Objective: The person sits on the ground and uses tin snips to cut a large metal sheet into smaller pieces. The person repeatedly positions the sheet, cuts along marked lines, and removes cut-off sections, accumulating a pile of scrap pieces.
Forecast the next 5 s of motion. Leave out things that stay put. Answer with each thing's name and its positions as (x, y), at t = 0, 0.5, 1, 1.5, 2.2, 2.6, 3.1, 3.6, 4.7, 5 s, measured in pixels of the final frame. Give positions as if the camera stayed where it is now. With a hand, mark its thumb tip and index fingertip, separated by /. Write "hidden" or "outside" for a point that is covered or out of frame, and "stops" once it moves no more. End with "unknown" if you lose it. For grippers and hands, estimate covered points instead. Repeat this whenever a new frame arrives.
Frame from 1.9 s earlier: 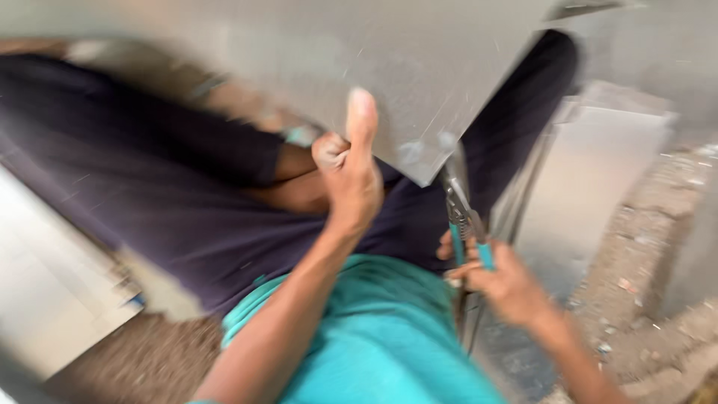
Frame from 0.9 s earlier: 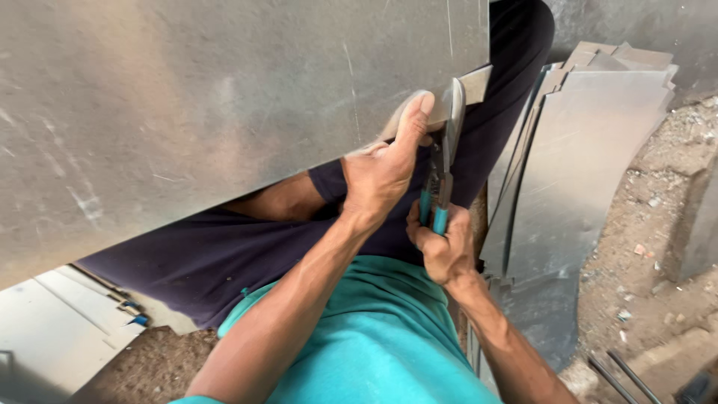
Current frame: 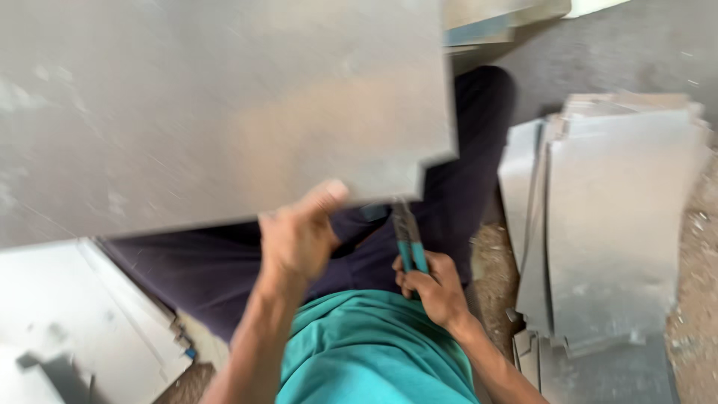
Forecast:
tin snips with teal handles: (406, 233) (383, 220) (410, 198) (384, 199) (303, 207) (322, 204) (428, 211) (423, 210) (506, 194) (453, 210)
large grey metal sheet: (224, 107) (606, 212) (565, 172) stops
large grey metal sheet: hidden (264, 9) (264, 9) (303, 39) (250, 83) (268, 89) (237, 119) (260, 135) (279, 114) (254, 111)
left hand: (343, 194)/(340, 179) (570, 330)/(516, 289) (35, 157)/outside (224, 185)/(223, 174) (192, 191)/(203, 181) (197, 178)/(208, 179) (353, 163)/(360, 183) (387, 162)/(391, 158) (456, 104)/(428, 127) (342, 177)/(333, 161)
right hand: (412, 276)/(402, 272) (379, 274)/(370, 270) (415, 261)/(402, 255) (402, 261)/(390, 253) (329, 283)/(306, 249) (348, 262)/(326, 252) (413, 285)/(401, 248) (417, 282)/(404, 252) (482, 255)/(471, 240) (470, 271)/(461, 268)

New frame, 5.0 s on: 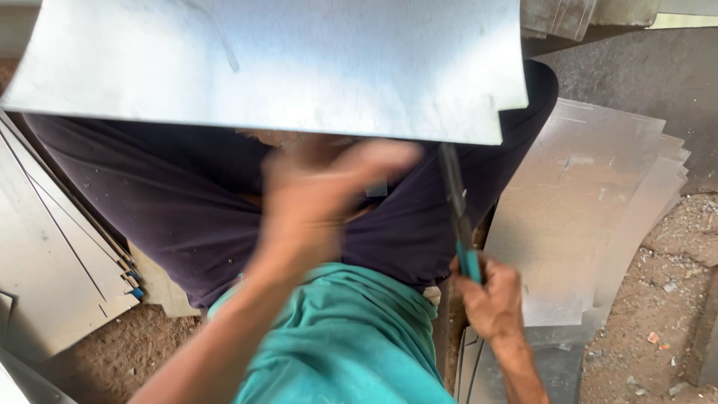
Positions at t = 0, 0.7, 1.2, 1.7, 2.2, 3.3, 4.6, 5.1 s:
tin snips with teal handles: (460, 215) (413, 226) (402, 207) (412, 210) (464, 209) (483, 171) (332, 199) (331, 186)
large grey metal sheet: (280, 62) (415, 27) (404, 32) (400, 33) (272, 70) (256, 59) (299, 25) (289, 31)
left hand: (373, 166)/(359, 142) (308, 154)/(318, 141) (317, 147)/(325, 140) (298, 72)/(302, 114) (403, 119)/(413, 114) (417, 87)/(415, 99) (215, 150)/(225, 134) (218, 156)/(230, 151)
right hand: (466, 281)/(456, 275) (425, 324)/(397, 288) (415, 300)/(400, 262) (423, 276)/(420, 278) (439, 283)/(429, 237) (487, 217)/(490, 216) (345, 290)/(323, 242) (349, 259)/(336, 249)

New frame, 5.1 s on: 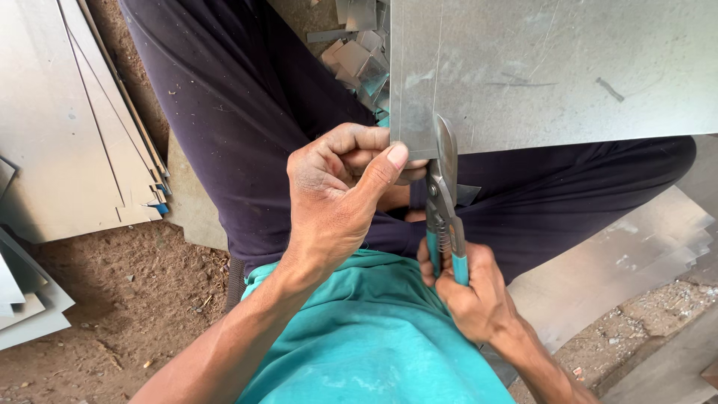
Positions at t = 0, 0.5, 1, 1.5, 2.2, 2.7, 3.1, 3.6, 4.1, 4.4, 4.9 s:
tin snips with teal handles: (443, 202) (476, 242) (505, 234) (512, 224) (497, 242) (465, 229) (457, 195) (462, 197) (510, 230) (521, 212) (503, 222)
large grey metal sheet: (555, 70) (511, 85) (314, 49) (317, 48) (370, 34) (583, 68) (579, 77) (581, 79) (336, 26) (317, 21) outside
left hand: (396, 154)/(401, 148) (459, 66)/(452, 102) (532, 177)/(528, 167) (533, 176)/(524, 161) (385, 88)/(398, 91) (426, 142)/(426, 132) (430, 136)/(433, 134) (476, 23)/(440, 84) (544, 152)/(538, 140) (531, 160)/(522, 147) (523, 149)/(507, 127)
right hand: (443, 280)/(426, 264) (491, 307)/(465, 281) (478, 304)/(466, 253) (493, 278)/(483, 274) (483, 295)/(476, 291) (460, 308)/(434, 262) (450, 282)/(429, 241) (460, 272)/(446, 262) (475, 293)/(464, 247) (482, 276)/(472, 235) (514, 270)/(509, 273)

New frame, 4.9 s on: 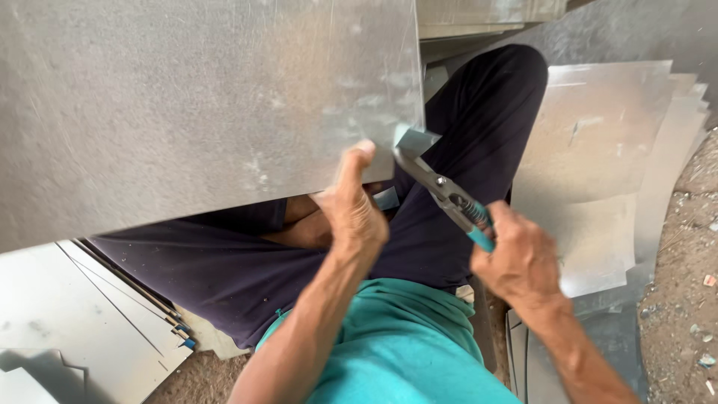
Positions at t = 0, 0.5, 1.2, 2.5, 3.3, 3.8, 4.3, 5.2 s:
tin snips with teal handles: (447, 193) (394, 210) (366, 224) (332, 225) (316, 188) (405, 212) (407, 187) (435, 194)
large grey metal sheet: (202, 107) (146, 41) (589, 199) (583, 163) stops
large scratched metal sheet: hidden outside outside outside (284, 33) (221, 103) (203, 144) (183, 133)
left hand: (374, 142)/(361, 127) (307, 160)/(320, 152) (596, 369)/(565, 352) (180, 195)/(188, 172) (189, 188)/(201, 174) (224, 141)/(271, 174) (355, 148)/(362, 137) (366, 152)/(359, 146)
right hand: (480, 232)/(482, 236) (406, 275)/(400, 270) (369, 292)/(359, 287) (365, 308)/(340, 272) (347, 264)/(335, 258) (423, 277)/(399, 246) (408, 269)/(390, 229) (427, 255)/(423, 251)

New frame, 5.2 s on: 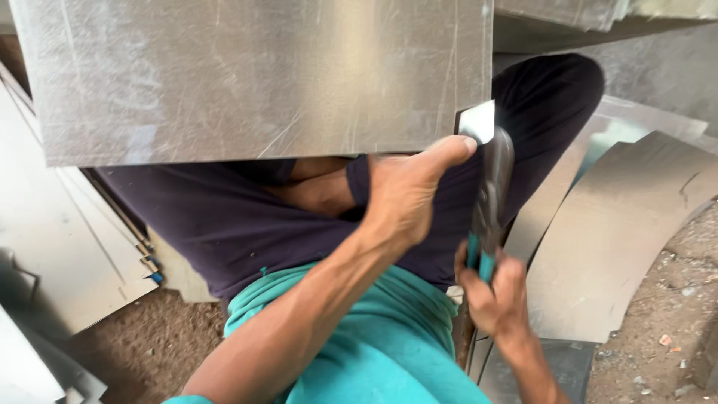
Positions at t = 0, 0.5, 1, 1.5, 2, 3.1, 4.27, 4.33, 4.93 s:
tin snips with teal handles: (487, 208) (434, 209) (355, 194) (378, 192) (465, 201) (466, 162) (474, 199) (500, 207) (379, 191)
large scratched metal sheet: (264, 79) (427, 35) (435, 35) (438, 40) (261, 67) (246, 82) (206, 46) (203, 43) outside
left hand: (458, 150)/(443, 142) (243, 150)/(254, 159) (278, 154)/(280, 150) (273, 119)/(280, 134) (368, 102)/(373, 105) (432, 102)/(429, 95) unknown
right hand: (463, 264)/(458, 259) (445, 278)/(428, 262) (365, 284)/(350, 244) (389, 266)/(380, 261) (452, 273)/(433, 236) (460, 224)/(456, 217) (459, 262)/(449, 246) (470, 263)/(459, 245) (391, 283)/(360, 234)

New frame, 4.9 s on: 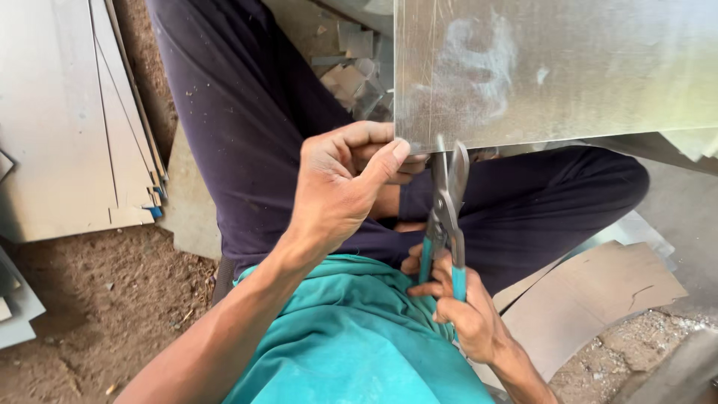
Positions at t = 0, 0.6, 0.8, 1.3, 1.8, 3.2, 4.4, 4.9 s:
tin snips with teal handles: (445, 219) (441, 200) (442, 210) (497, 252) (494, 231) (457, 233) (471, 233) (502, 219)
large scratched metal sheet: (555, 70) (519, 77) (526, 89) (399, 66) (405, 91) (560, 92) (492, 80) (408, 72)
left hand: (402, 142)/(410, 132) (394, 148)/(404, 141) (417, 97)/(413, 113) (495, 171)/(492, 178) (507, 180)/(506, 168) (399, 150)/(403, 141) (445, 71)/(440, 113) (519, 162)/(517, 149)
right hand: (440, 307)/(408, 251) (444, 279)/(425, 261) (443, 281)/(431, 275) (467, 317)/(455, 273) (472, 298)/(458, 263) (447, 305)/(432, 294) (476, 293)/(454, 256) (462, 283)/(456, 236)

